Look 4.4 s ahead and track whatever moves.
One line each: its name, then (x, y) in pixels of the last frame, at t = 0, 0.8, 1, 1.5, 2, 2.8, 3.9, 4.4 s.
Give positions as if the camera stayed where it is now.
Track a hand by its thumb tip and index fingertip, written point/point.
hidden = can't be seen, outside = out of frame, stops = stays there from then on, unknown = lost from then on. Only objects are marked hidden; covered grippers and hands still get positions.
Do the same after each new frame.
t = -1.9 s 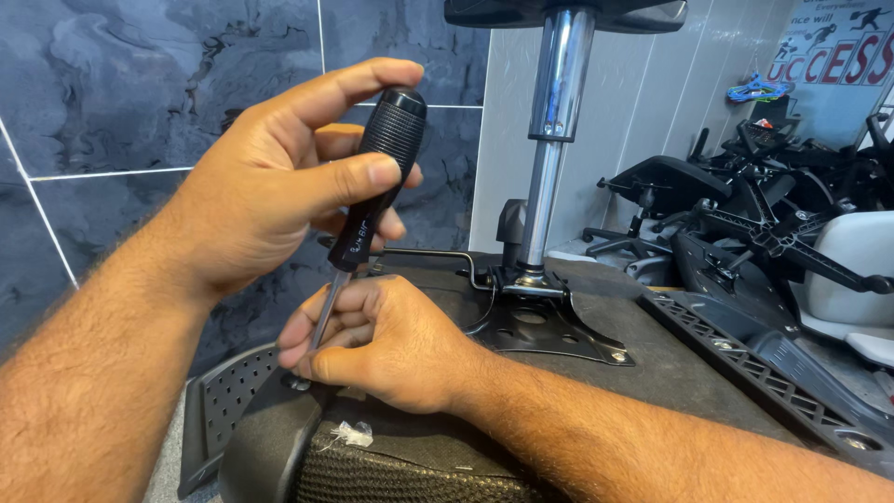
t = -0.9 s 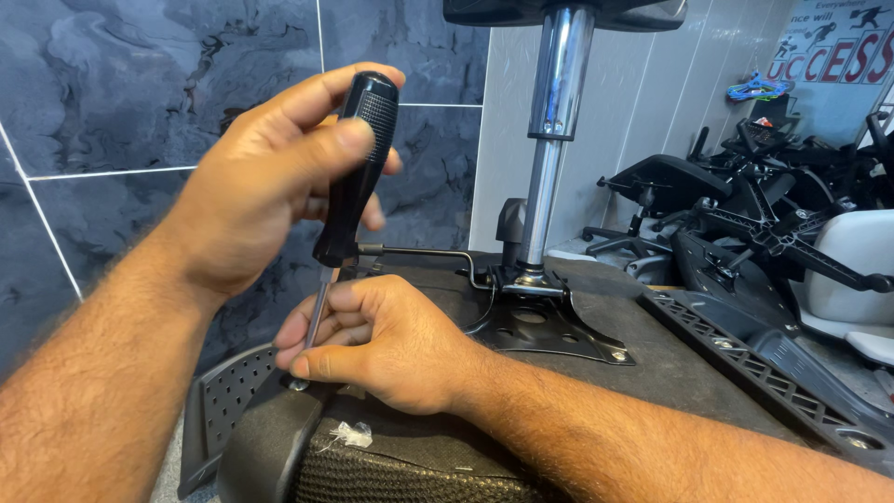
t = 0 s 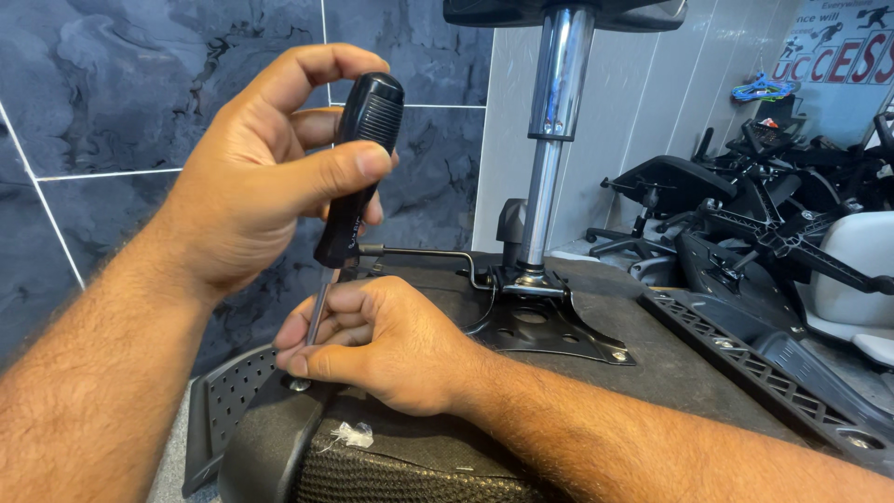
black-handled screwdriver: (344, 226) (328, 222) (341, 224) (345, 228) (345, 224) (330, 221) (327, 222) (305, 212)
left hand: (381, 158)/(381, 75) (373, 158)/(371, 54) (395, 175)/(400, 66) (387, 189)/(404, 73) (369, 158)/(398, 65) (358, 145)/(370, 57) (346, 142)/(363, 61) (316, 103)/(334, 52)
right hand: (293, 364)/(286, 350) (289, 376)/(284, 346) (289, 375)/(281, 350) (289, 371)/(281, 343) (289, 368)/(281, 344) (289, 369)/(280, 334) (290, 340)/(278, 332) (286, 346)/(274, 332)

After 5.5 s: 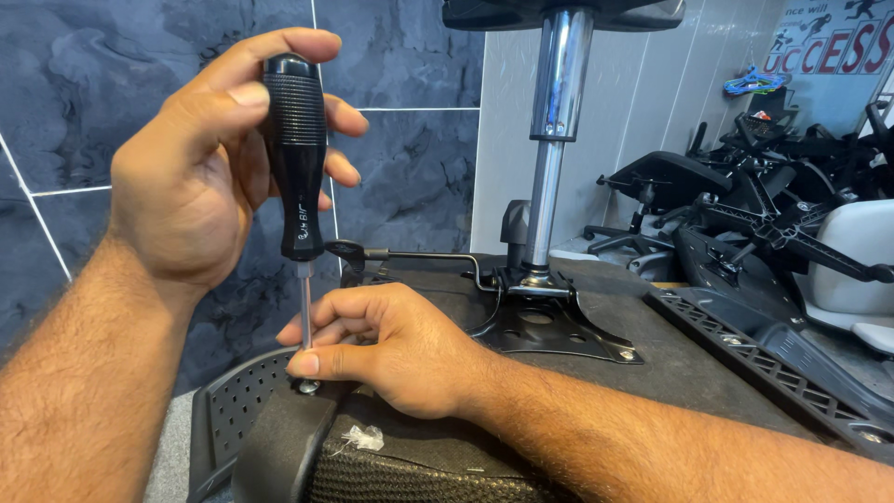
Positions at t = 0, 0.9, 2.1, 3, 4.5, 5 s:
black-handled screwdriver: (302, 219) (324, 223) (318, 217) (309, 220) (320, 219) (334, 222)
left hand: (273, 97)/(325, 50) (347, 146)/(348, 51) (369, 157)/(348, 41) (289, 112)/(326, 50) (348, 136)/(346, 53) (346, 135)/(359, 51)
right hand: (300, 364)/(286, 347) (300, 369)/(294, 343) (303, 352)/(284, 347) (289, 394)/(286, 355) stops

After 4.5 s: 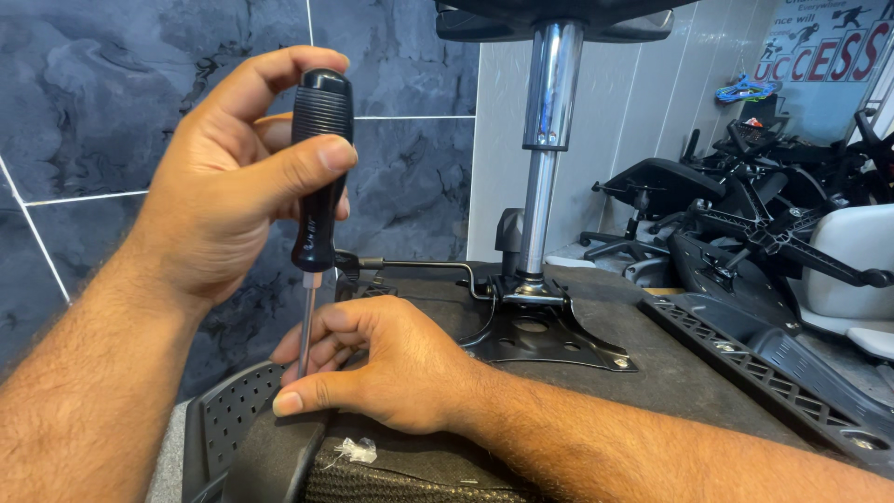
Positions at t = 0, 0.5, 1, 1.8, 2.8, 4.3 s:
black-handled screwdriver: (316, 232) (330, 235) (331, 236) (325, 231) (315, 233) (362, 263)
left hand: (343, 151)/(342, 69) (341, 150)/(354, 67) (346, 144)/(366, 60) (371, 184)/(349, 57) (359, 150)/(356, 56) (413, 221)/(438, 102)

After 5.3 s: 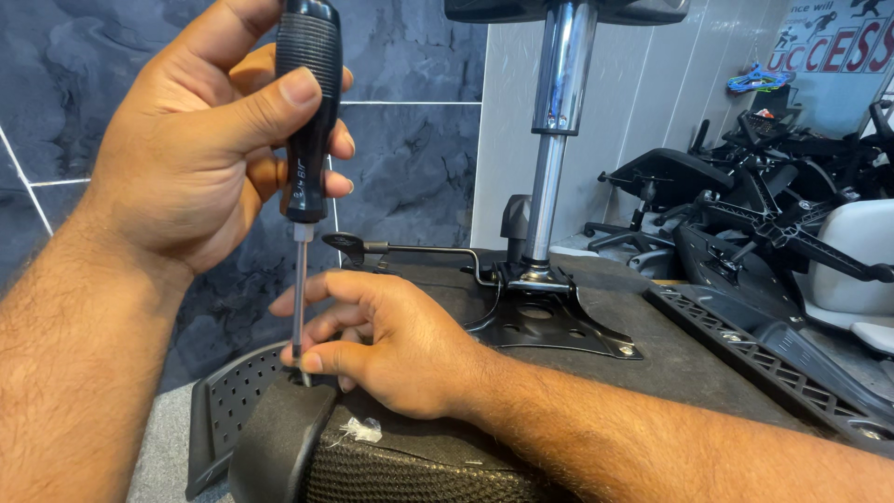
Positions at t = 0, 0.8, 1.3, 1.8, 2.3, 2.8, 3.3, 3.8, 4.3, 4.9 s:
black-handled screwdriver: (304, 182) (385, 256) (425, 262) (424, 260) (459, 244) (424, 217) (403, 213) (391, 215) (372, 209) (366, 203)
silver screw: (303, 374) (371, 284) (399, 254) (349, 250) (345, 256) (341, 262) (341, 258) hidden hidden hidden
left hand: (312, 78)/outside (360, 161)/(363, 141) (417, 265)/(422, 261) (344, 230)/(348, 238) (401, 272)/(393, 289) (359, 288)/(356, 287) (348, 276)/(344, 283) (350, 276)/(351, 276) (389, 95)/(416, 118) (397, 130)/(364, 125)
right hand: (304, 362)/(282, 317) (418, 226)/(374, 282) (436, 234)/(413, 281) (431, 236)/(407, 270) (458, 206)/(433, 231) (413, 211)/(429, 182) (395, 198)/(418, 157) (384, 201)/(391, 176) (366, 204)/(352, 211) (351, 247)/(341, 253)

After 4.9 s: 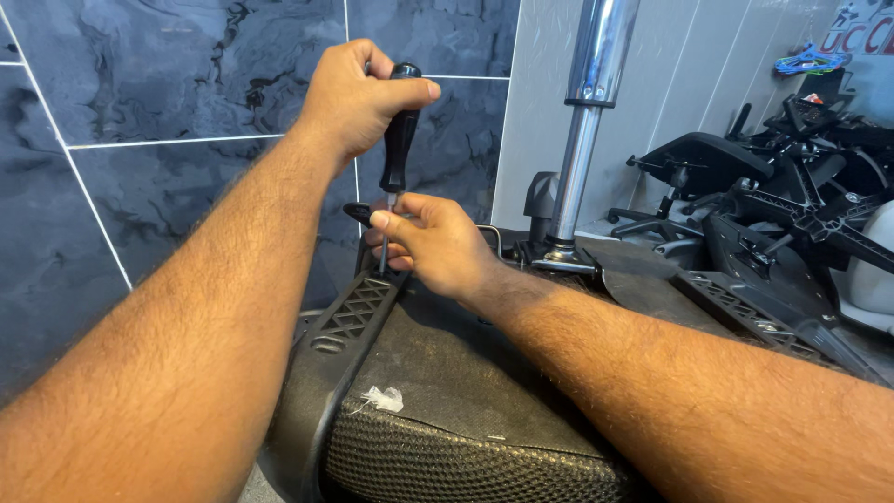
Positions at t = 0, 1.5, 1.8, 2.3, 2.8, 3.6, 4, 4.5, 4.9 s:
left hand: (428, 94)/(395, 89) (427, 113)/(390, 110) (403, 102)/(414, 124) (427, 114)/(399, 118) (422, 114)/(391, 140) (403, 123)/(404, 128) (387, 112)/(402, 133) (425, 135)/(386, 139) (393, 101)/(417, 126)
right hand: (377, 215)/(366, 220) (384, 181)/(389, 175) (400, 172)/(378, 175) (384, 182)/(382, 178) (396, 169)/(389, 171) (382, 175)/(387, 167) (388, 180)/(372, 180) (372, 183)/(384, 180) (392, 172)/(374, 174)

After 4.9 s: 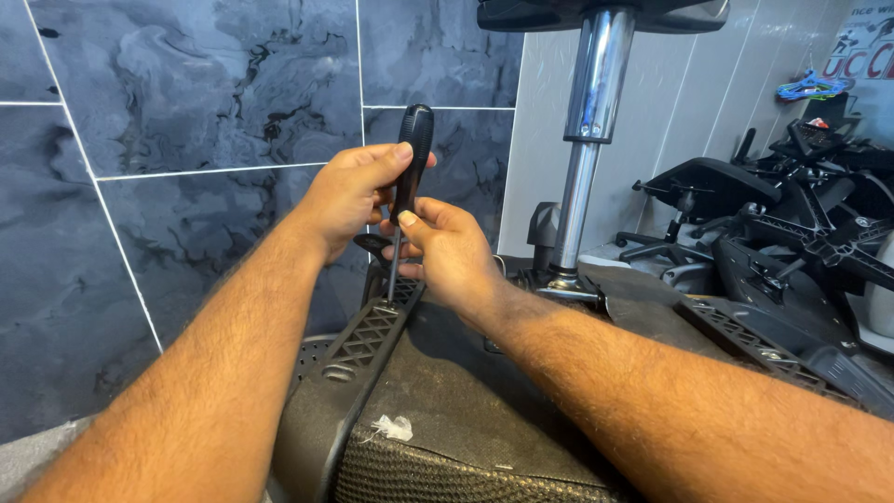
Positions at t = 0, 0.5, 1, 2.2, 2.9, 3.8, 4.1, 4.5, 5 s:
left hand: (405, 148)/(426, 169) (422, 162)/(429, 183) (417, 176)/(414, 185) (404, 152)/(426, 174) (414, 160)/(403, 188) (399, 141)/(406, 182) (418, 162)/(410, 171) (422, 159)/(407, 176) (413, 170)/(400, 171)
right hand: (403, 213)/(386, 214) (387, 224)/(400, 223) (389, 223)/(405, 204) (400, 220)/(391, 217) (391, 217)/(380, 218) (394, 209)/(376, 198) (397, 205)/(382, 196) (388, 214)/(377, 204) (390, 219)/(377, 208)

